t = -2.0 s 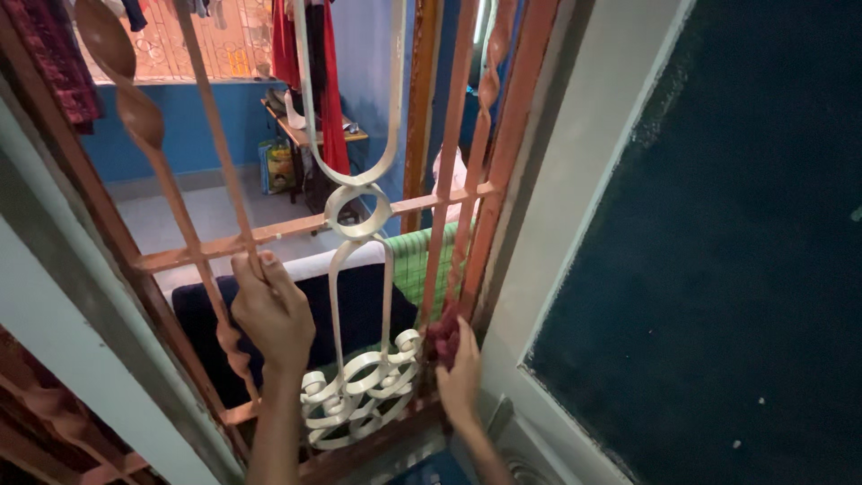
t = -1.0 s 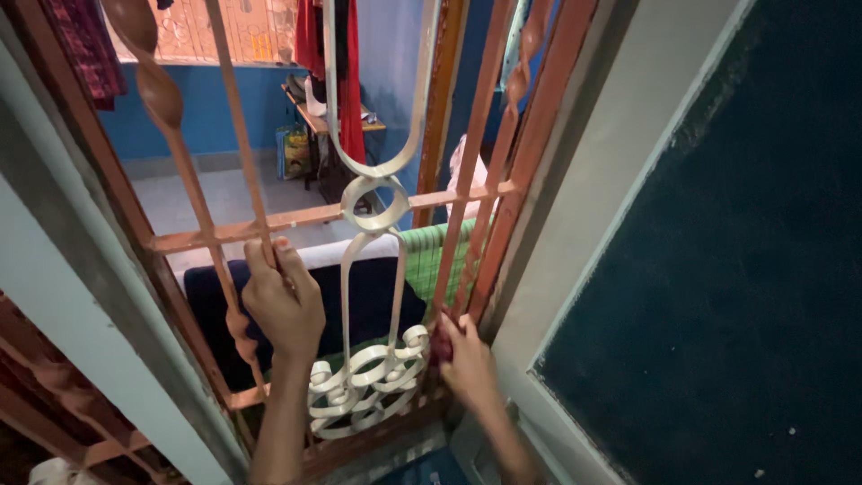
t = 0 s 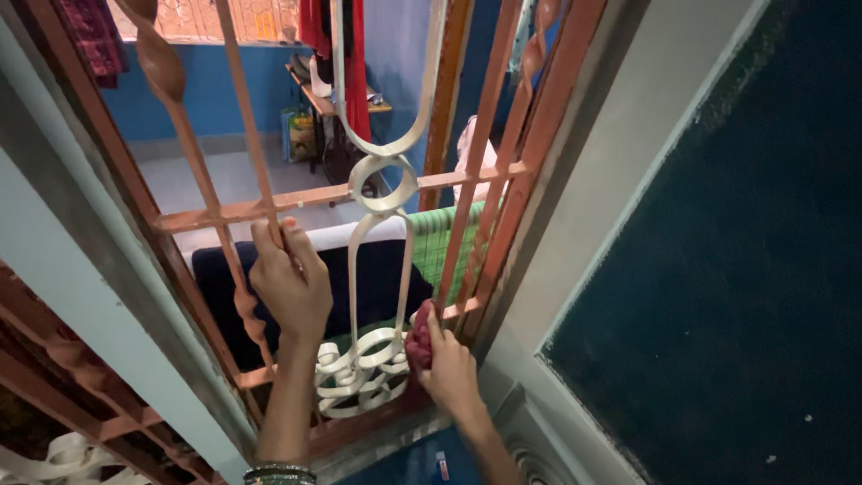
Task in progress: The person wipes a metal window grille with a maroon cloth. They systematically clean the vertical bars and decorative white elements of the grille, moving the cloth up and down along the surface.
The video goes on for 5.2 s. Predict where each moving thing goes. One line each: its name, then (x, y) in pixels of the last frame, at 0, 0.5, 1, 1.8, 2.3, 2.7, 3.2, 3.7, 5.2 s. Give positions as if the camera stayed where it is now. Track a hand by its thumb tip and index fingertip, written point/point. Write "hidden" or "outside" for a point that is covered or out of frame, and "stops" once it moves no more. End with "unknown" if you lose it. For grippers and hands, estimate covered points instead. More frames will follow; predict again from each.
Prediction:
maroon cloth: (419, 339) (422, 341) (413, 328) (419, 330) (461, 373) (413, 369) (421, 367) (407, 387) (371, 364)
right hand: (416, 358)/(430, 304) (415, 354)/(427, 304) (421, 346)/(412, 300) (426, 364)/(408, 322) (478, 387)/(464, 330) (427, 383)/(420, 327) (421, 367)/(422, 333) (413, 388)/(408, 347) (380, 385)/(364, 335)

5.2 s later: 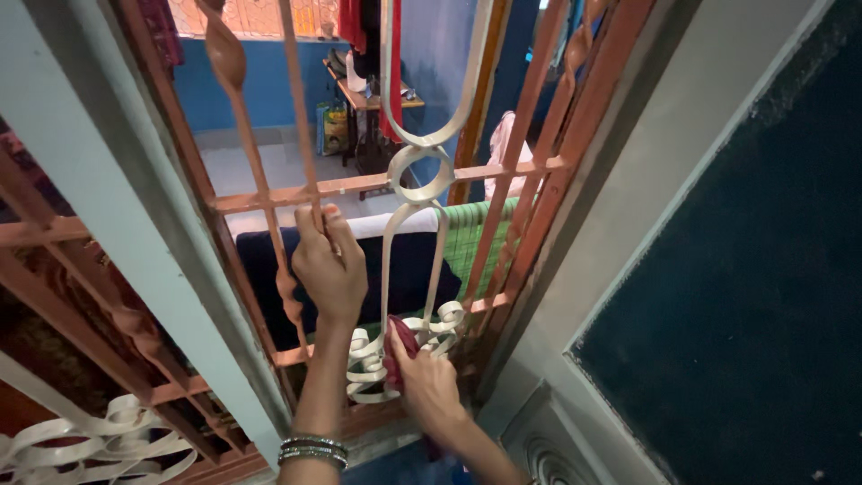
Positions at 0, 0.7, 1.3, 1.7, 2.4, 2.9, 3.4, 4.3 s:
maroon cloth: (399, 350) (401, 356) (396, 359) (398, 406) (362, 389) stops
right hand: (407, 371)/(393, 322) (394, 350)/(381, 313) (400, 344)/(384, 309) (415, 424)/(392, 360) (366, 394)/(359, 327) (363, 401)/(367, 330) (354, 401)/(378, 326) (367, 362)/(352, 325)

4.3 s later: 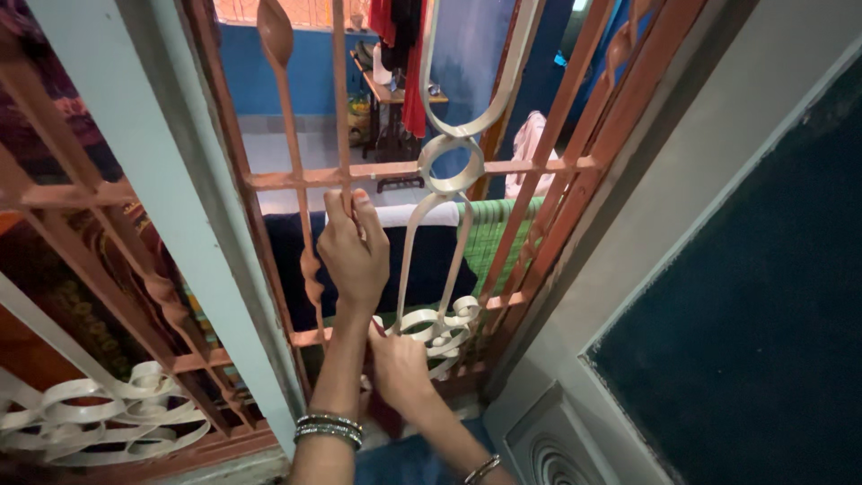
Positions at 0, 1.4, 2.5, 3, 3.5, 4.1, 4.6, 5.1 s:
maroon cloth: (373, 377) (415, 353) (373, 372) (368, 380) (373, 398) (367, 397) (369, 381) (381, 378)
right hand: (380, 351)/(368, 314) (389, 345)/(386, 347) (380, 389)/(388, 330) (380, 379)/(375, 329) (368, 369)/(373, 326) (359, 365)/(370, 336) (375, 388)/(378, 330) (391, 409)/(396, 347)

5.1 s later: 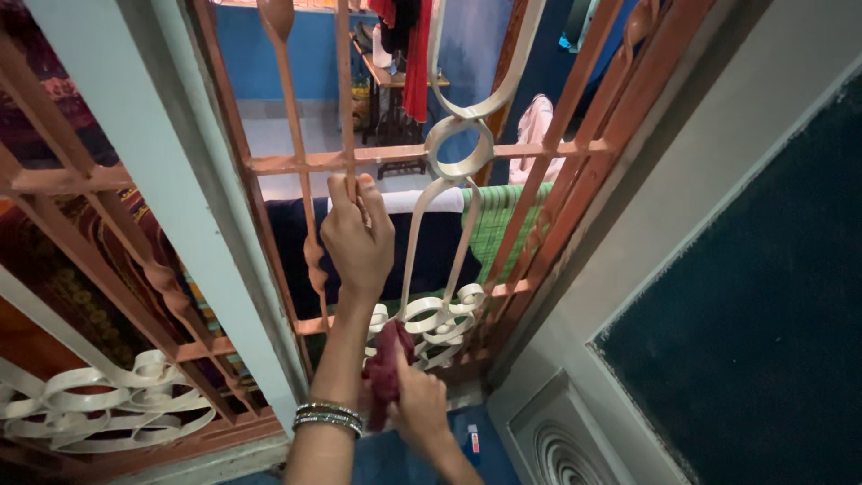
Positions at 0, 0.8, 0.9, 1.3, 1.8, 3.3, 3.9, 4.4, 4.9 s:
maroon cloth: (387, 366) (386, 361) (393, 358) (370, 376) (359, 404) (319, 399) (329, 365) (357, 399) (343, 408)
left hand: (366, 179)/(362, 191) (364, 177)/(360, 190) (364, 177)/(360, 189) (366, 178)/(362, 190) (365, 181)/(367, 192) (316, 193)/(333, 212) (317, 192)/(330, 215) (318, 192)/(330, 217) (311, 191)/(327, 210)
right hand: (397, 398)/(402, 335) (400, 388)/(390, 325) (400, 370)/(393, 316) (375, 395)/(378, 322) (368, 420)/(371, 339) (340, 413)/(337, 338) (333, 354)/(325, 342) (338, 352)/(337, 355) (330, 356)/(323, 345)

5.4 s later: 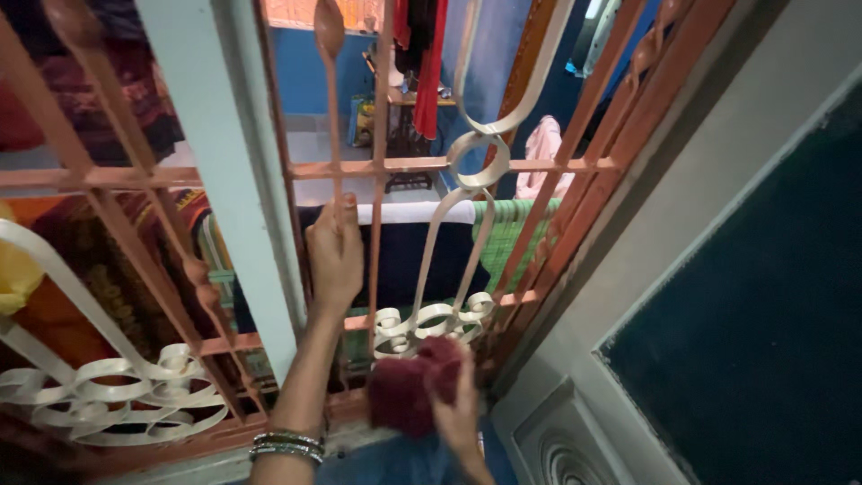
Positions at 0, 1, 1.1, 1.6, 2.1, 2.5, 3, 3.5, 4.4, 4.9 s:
maroon cloth: (411, 385) (421, 331) (419, 318) (417, 327) (423, 398) (406, 355) (428, 344) (424, 343) (415, 362) (419, 356)
right hand: (423, 371)/(446, 336) (431, 352)/(424, 304) (428, 339)/(422, 303) (425, 347)/(419, 293) (436, 379)/(455, 355) (397, 353)/(428, 324) (426, 353)/(428, 319) (429, 349)/(421, 330) (426, 373)/(427, 325) (426, 357)/(426, 327)

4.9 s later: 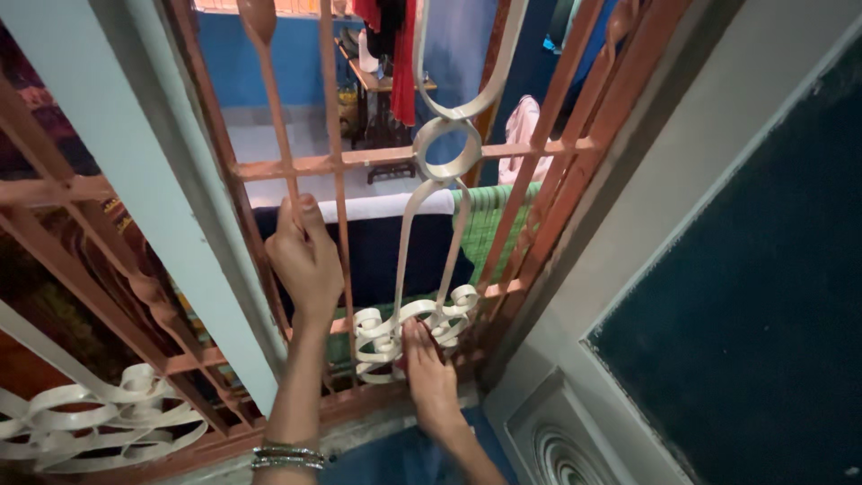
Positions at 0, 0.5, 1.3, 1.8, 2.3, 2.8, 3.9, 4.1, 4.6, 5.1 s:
maroon cloth: (405, 358) (406, 369) (391, 365) (368, 379) (375, 378) (354, 381) (391, 377) (384, 372) stops
right hand: (413, 358)/(410, 328) (420, 382)/(411, 332) (378, 395)/(375, 364) (381, 380)/(388, 367) (381, 384)/(375, 354) (366, 405)/(369, 355) (397, 396)/(410, 355) (389, 404)/(393, 349) (391, 409)/(386, 361) (385, 388)/(387, 352)

